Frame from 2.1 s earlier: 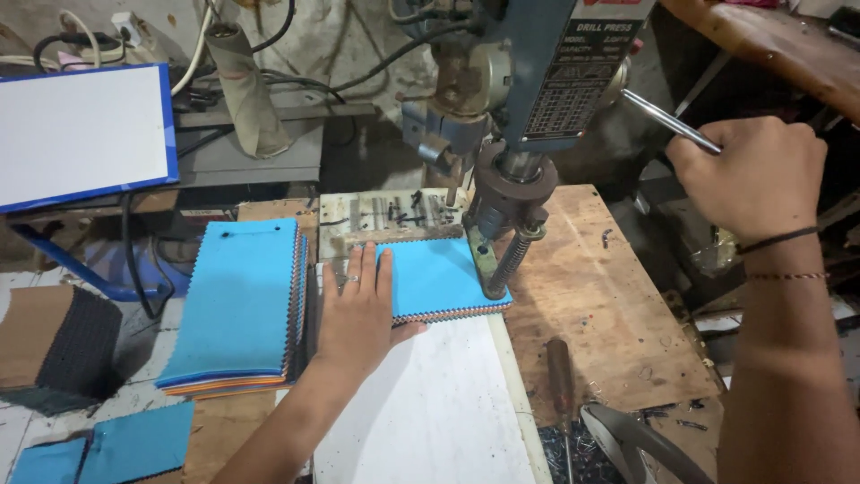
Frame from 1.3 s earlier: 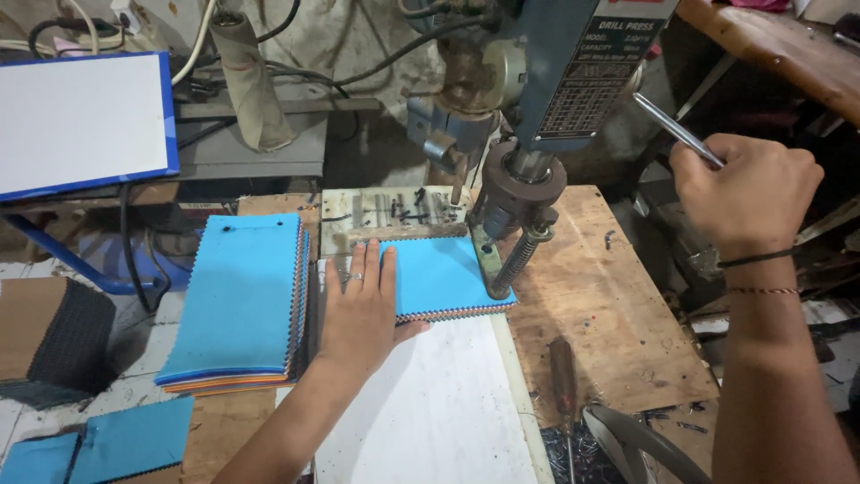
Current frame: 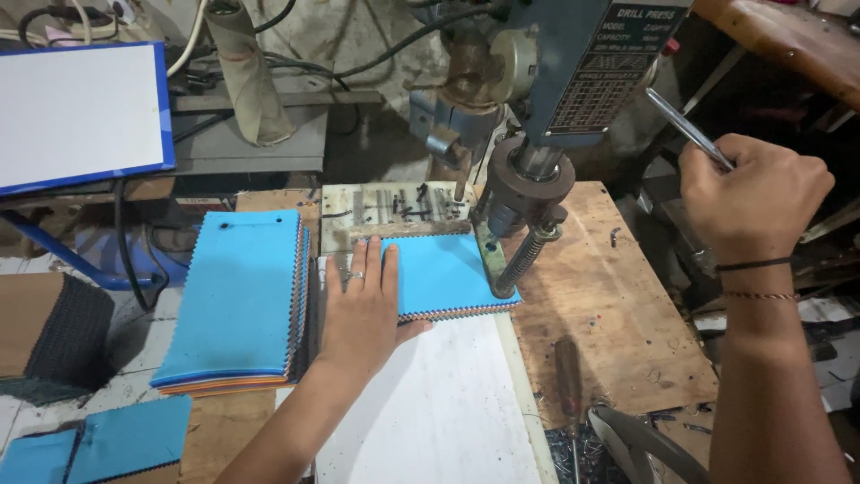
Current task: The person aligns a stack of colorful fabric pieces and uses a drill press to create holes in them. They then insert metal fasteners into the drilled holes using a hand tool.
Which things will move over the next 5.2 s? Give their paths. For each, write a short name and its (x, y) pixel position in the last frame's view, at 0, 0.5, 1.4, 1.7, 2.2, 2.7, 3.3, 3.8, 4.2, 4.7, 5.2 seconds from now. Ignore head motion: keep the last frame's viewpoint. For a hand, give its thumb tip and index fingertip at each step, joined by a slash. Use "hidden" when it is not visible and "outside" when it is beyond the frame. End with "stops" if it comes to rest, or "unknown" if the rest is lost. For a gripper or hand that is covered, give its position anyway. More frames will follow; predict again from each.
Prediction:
drill press feed handle with red knobs: (688, 129) (683, 133) (677, 131) (673, 132) (667, 136) (664, 138) (660, 141) (656, 141) (654, 142) (649, 141) (646, 139)
right hand: (702, 150)/(718, 192) (695, 152)/(713, 198) (658, 163)/(719, 194) (664, 158)/(668, 195) (661, 151)/(652, 180) (659, 151)/(667, 199) (654, 150)/(676, 206) (653, 153)/(673, 201) (657, 158)/(675, 203) (656, 159)/(669, 200) (650, 159)/(660, 199)

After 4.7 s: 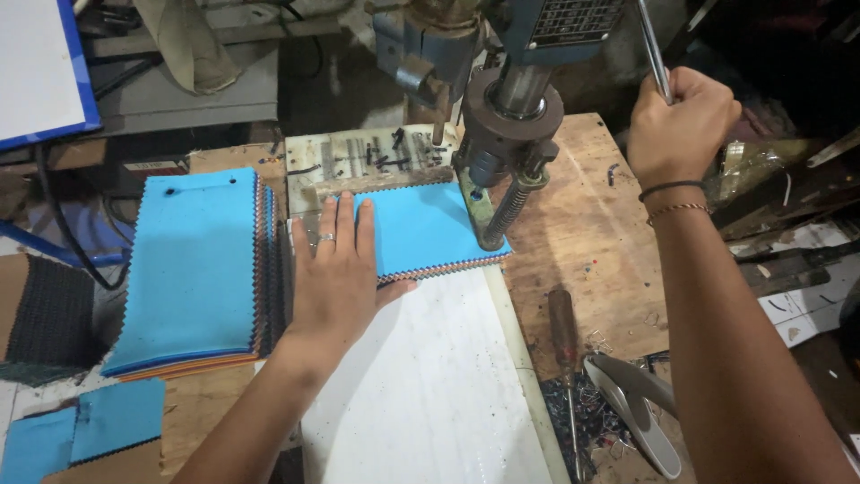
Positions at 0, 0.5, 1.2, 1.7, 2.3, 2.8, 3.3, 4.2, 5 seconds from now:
drill press feed handle with red knobs: (654, 52) (650, 50) (646, 55) (641, 55) (634, 55) (635, 57) (634, 54) outside outside
left hand: (415, 285)/(364, 201) (416, 284)/(363, 200) (416, 285)/(363, 200) (416, 284)/(363, 199) (413, 286)/(364, 204) (412, 286)/(362, 203) (412, 286)/(363, 205) (411, 283)/(359, 201) (355, 204)/(314, 182)
right hand: (661, 76)/(675, 124) (655, 77)/(665, 125) (647, 81)/(656, 123) (640, 79)/(655, 118) (631, 79)/(622, 109) (631, 77)/(621, 114) (629, 75)/(616, 107) outside (542, 246)/(525, 223)

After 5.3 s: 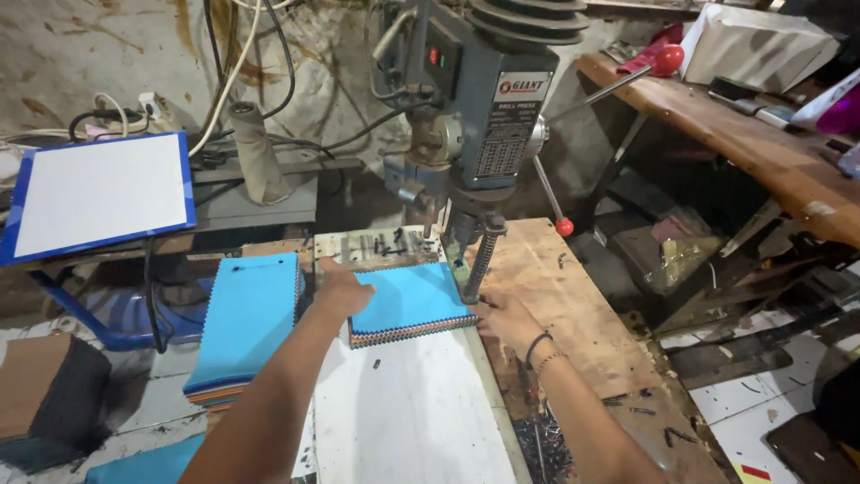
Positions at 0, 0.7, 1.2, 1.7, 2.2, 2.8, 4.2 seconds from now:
stack of colorful fabric swatches: (407, 301) (419, 383) (425, 429) stops
brown-handled screwdriver: (531, 393) (531, 393) (533, 398) (552, 379) (542, 356) (523, 359) (582, 369)
left hand: (364, 284)/(332, 270) (379, 367)/(352, 366) (478, 390)/(436, 368) (489, 389)/(450, 373) (488, 383)/(469, 377) (483, 382)/(466, 377) (480, 377)/(465, 374)
right hand: (470, 304)/(473, 295) (487, 367)/(492, 348) (529, 381)/(542, 353) (555, 368)/(562, 319) (548, 370)/(567, 315) (526, 372)/(541, 317) (580, 377)/(642, 322)

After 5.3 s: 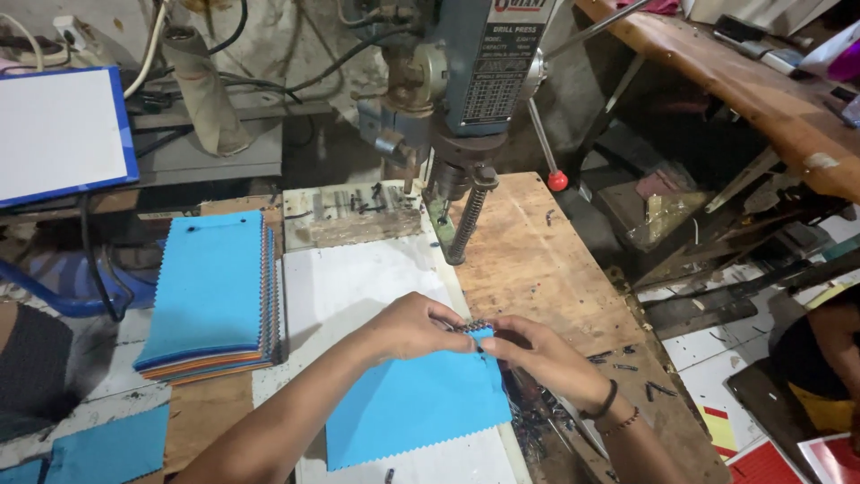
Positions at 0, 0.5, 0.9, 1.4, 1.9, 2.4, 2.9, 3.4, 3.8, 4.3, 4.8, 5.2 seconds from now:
stack of colorful fabric swatches: (415, 397) (414, 399) (414, 397) (432, 398) (405, 323) (397, 390) stops
left hand: (475, 345)/(466, 334) (475, 350)/(467, 333) (471, 349)/(461, 334) (407, 389)/(369, 363) (320, 334)/(334, 325) outside/(327, 449) outside/(331, 447) (302, 388)/(292, 422) (323, 389)/(288, 408) (343, 384)/(295, 393) (336, 391)/(287, 389) (326, 388)/(298, 375)
right hand: (485, 338)/(477, 323) (480, 337)/(479, 352) (473, 342)/(506, 357) (483, 335)/(519, 355) (477, 356)/(497, 314) (521, 401)/(481, 372) (446, 350)/(464, 330) (444, 333)/(465, 334) (449, 329)/(464, 331) (446, 332)/(462, 322) (441, 337)/(451, 343) (447, 344)/(450, 343)

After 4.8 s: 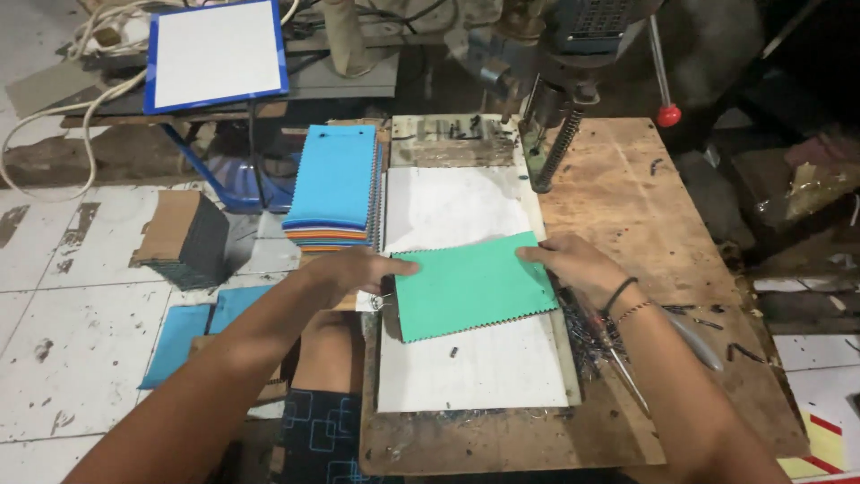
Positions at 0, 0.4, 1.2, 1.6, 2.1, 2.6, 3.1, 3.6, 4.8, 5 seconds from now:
stack of colorful fabric swatches: (472, 286) (471, 285) (490, 189) (481, 186) (480, 184) stops
drill press feed handle with red knobs: (656, 32) (656, 32) (656, 32) (656, 32) (656, 32) (656, 32) (656, 32) (656, 32) outside outside
left hand: (423, 266)/(384, 268) (415, 269)/(393, 261) (437, 158)/(417, 153) (429, 152)/(412, 145) (428, 153)/(412, 147) (445, 216)/(449, 182) (444, 216)/(447, 183) (478, 218)/(452, 156) stops
right hand: (518, 248)/(526, 260) (522, 253)/(525, 258) (558, 173)/(553, 179) (554, 175)/(551, 177) (551, 174)/(551, 178) (559, 175)/(548, 173) (559, 182)/(553, 176) (550, 180)/(547, 176) unknown

